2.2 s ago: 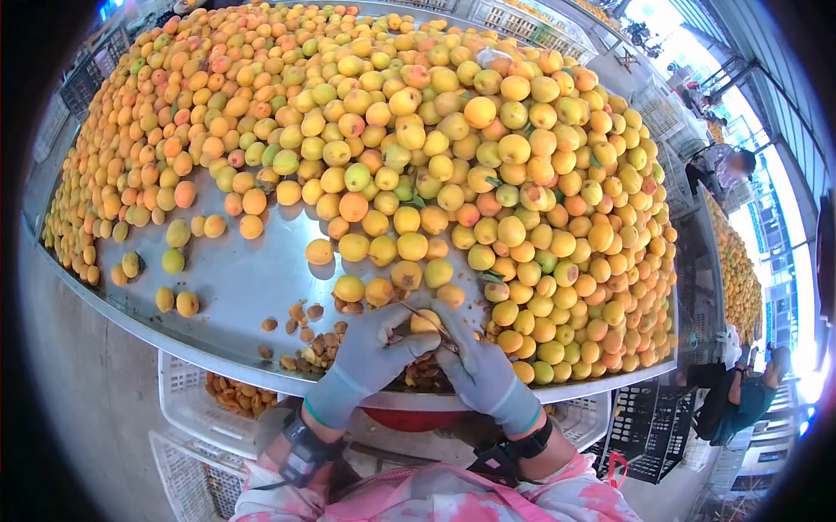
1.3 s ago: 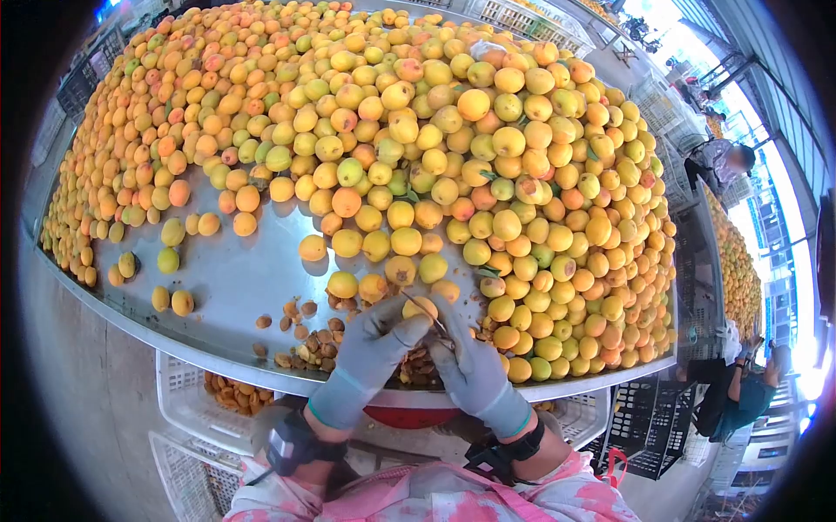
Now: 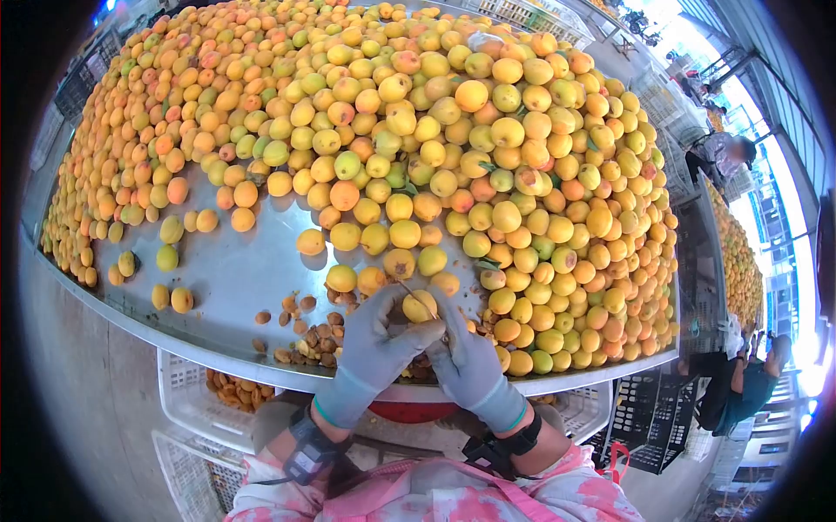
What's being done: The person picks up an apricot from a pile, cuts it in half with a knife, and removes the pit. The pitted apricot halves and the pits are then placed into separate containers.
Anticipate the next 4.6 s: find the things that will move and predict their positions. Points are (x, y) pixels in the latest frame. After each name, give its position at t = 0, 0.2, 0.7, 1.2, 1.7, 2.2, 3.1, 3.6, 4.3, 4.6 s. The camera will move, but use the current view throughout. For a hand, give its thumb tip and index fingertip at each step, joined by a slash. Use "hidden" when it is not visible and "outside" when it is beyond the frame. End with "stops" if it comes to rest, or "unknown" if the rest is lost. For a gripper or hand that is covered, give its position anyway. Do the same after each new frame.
red-handled curved knife: (438, 322) (431, 322) (441, 331) (445, 322) (444, 324) (444, 324) (437, 323) (429, 324) (461, 303) (473, 299)
small orange-yellow apricot: (419, 307) (415, 310) (423, 317) (430, 308) (426, 307) (425, 308) (418, 304) (415, 308) (441, 304) (446, 298)
left hand: (437, 321)/(427, 294) (435, 323)/(421, 298) (441, 330)/(430, 311) (432, 319)/(433, 293) (430, 318)/(430, 289) (427, 317)/(428, 290) (421, 314)/(426, 301) (435, 316)/(426, 295) (444, 322)/(444, 300) (439, 319)/(440, 289)
right hand: (425, 345)/(446, 286) (423, 351)/(438, 293) (434, 352)/(442, 303) (436, 342)/(452, 288) (437, 342)/(450, 288) (440, 346)/(448, 294) (431, 343)/(442, 290) (425, 350)/(437, 297) (450, 323)/(458, 288) (463, 314)/(467, 286)

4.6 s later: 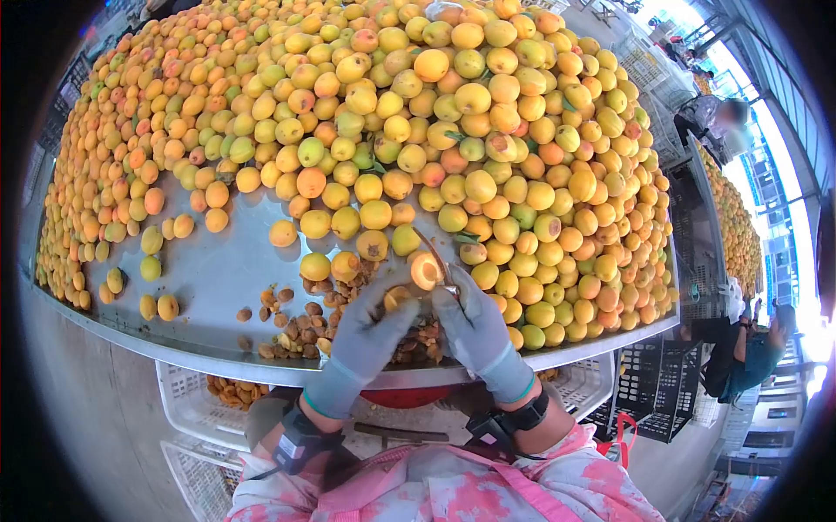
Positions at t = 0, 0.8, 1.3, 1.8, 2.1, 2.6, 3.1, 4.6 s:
red-handled curved knife: (447, 277) (422, 316) (530, 276) (531, 274) (496, 272) (511, 253) (522, 219) (515, 247)
small orange-yellow apricot: (418, 278) (391, 307) (406, 298) (433, 306) (427, 309) (434, 310) (439, 313) (421, 336)
left hand: (411, 301)/(411, 269) (361, 267)/(390, 251) (409, 300)/(413, 269) (442, 316)/(445, 298) (439, 320)/(442, 296) (443, 325)/(446, 293) (447, 324)/(452, 298) (414, 330)/(409, 285)
right hand: (437, 294)/(439, 264) (413, 330)/(416, 291) (505, 265)/(504, 247) (499, 260)/(509, 225) (455, 279)/(449, 243) (487, 243)/(472, 223) (506, 217)/(473, 214) (486, 250)/(456, 238)

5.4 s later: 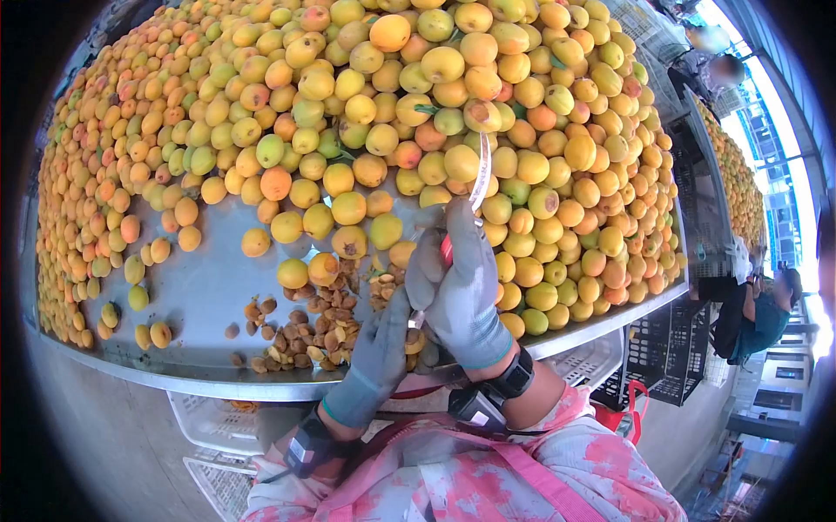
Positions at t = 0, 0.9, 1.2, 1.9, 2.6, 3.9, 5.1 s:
red-handled curved knife: (472, 209) (456, 225) (486, 222) (399, 291) (439, 304) (572, 454) (628, 380)
small orange-yellow apricot: (413, 339) (407, 323) (389, 318) (364, 323) (407, 334) (571, 468) hidden
left hand: (408, 331)/(399, 286) (387, 322)/(378, 291) (385, 310)/(374, 285) (385, 319)/(369, 295) (420, 344)/(406, 292) (562, 468)/(594, 452) (428, 429)/(422, 396)
right hand: (464, 206)/(430, 230) (465, 201)/(436, 222) (493, 198)/(464, 209) (374, 313)/(364, 303) (421, 326)/(399, 315) (593, 436)/(562, 440) (633, 374)/(620, 362)

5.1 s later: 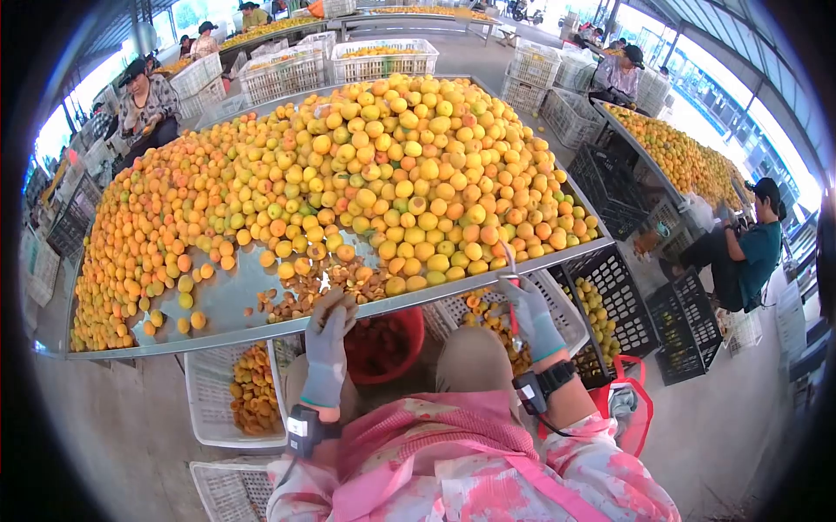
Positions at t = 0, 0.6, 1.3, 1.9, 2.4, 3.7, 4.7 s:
red-handled curved knife: (513, 290) (460, 270) (397, 246) (378, 248) (364, 259) stops
large yellow apricot: (395, 286) (391, 289) (377, 256) (352, 252) (351, 255) (359, 261) (357, 263)
left hand: (340, 309)/(338, 293) (313, 259)/(316, 248) (337, 262)/(341, 254) (343, 249)/(358, 244) (343, 253)/(355, 243) (355, 261)/(363, 253) (353, 259)/(358, 251)
right hand: (506, 277)/(500, 280) (387, 279)/(401, 276) (388, 241)/(386, 245) (378, 251)/(379, 247) (361, 269)/(370, 243) stops

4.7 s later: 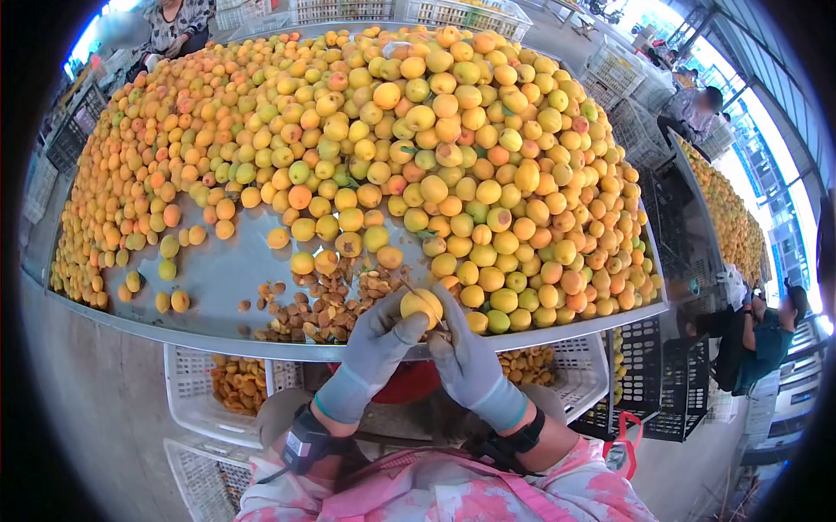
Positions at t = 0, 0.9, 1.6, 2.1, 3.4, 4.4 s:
red-handled curved knife: (439, 321) (440, 319) (436, 331) (438, 333) (422, 328) (396, 330)
large yellow apricot: (421, 309) (418, 307) (412, 320) (411, 319) (400, 313) (386, 320)
left hand: (424, 319)/(425, 291) (419, 317)/(420, 294) (428, 341)/(411, 291) (427, 339)/(411, 294) (418, 321)/(409, 292) (407, 330)/(401, 306)
right hand: (433, 339)/(446, 288) (435, 335)/(440, 290) (429, 350)/(430, 292) (430, 351)/(430, 296) (413, 346)/(423, 289) (384, 353)/(375, 290)

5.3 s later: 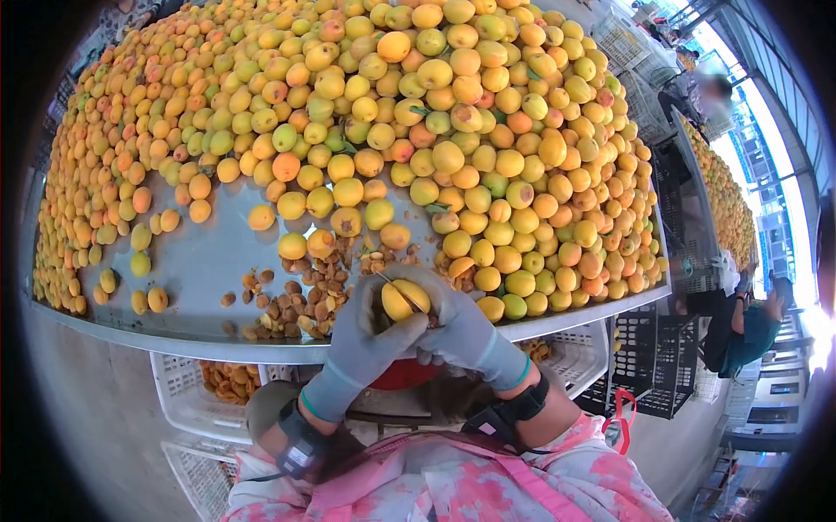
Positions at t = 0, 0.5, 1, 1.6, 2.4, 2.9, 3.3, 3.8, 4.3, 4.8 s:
red-handled curved knife: (421, 311) (439, 338) (441, 345) (444, 335) (429, 332) (433, 333) (442, 330) (456, 336) (440, 334) (454, 325)
large yellow apricot: (405, 300) (403, 299) (417, 315) (421, 312) (409, 314) (409, 316) (420, 307) (430, 307) (424, 315) (409, 300)
left hand: (415, 312)/(398, 287) (389, 296)/(401, 285) (396, 303)/(412, 308) (404, 305)/(419, 323) (425, 322)/(424, 302) (418, 325)/(422, 308) (426, 322)/(420, 304) (431, 318)/(436, 313) (445, 325)/(434, 305) (387, 306)/(403, 300)
right hand: (403, 339)/(394, 269) (414, 354)/(427, 267) (414, 359)/(423, 279) (418, 351)/(420, 291) (412, 356)/(400, 292) (409, 358)/(393, 298) (421, 351)/(419, 273) (437, 353)/(437, 280) (431, 353)/(430, 284) (426, 333)/(413, 305)

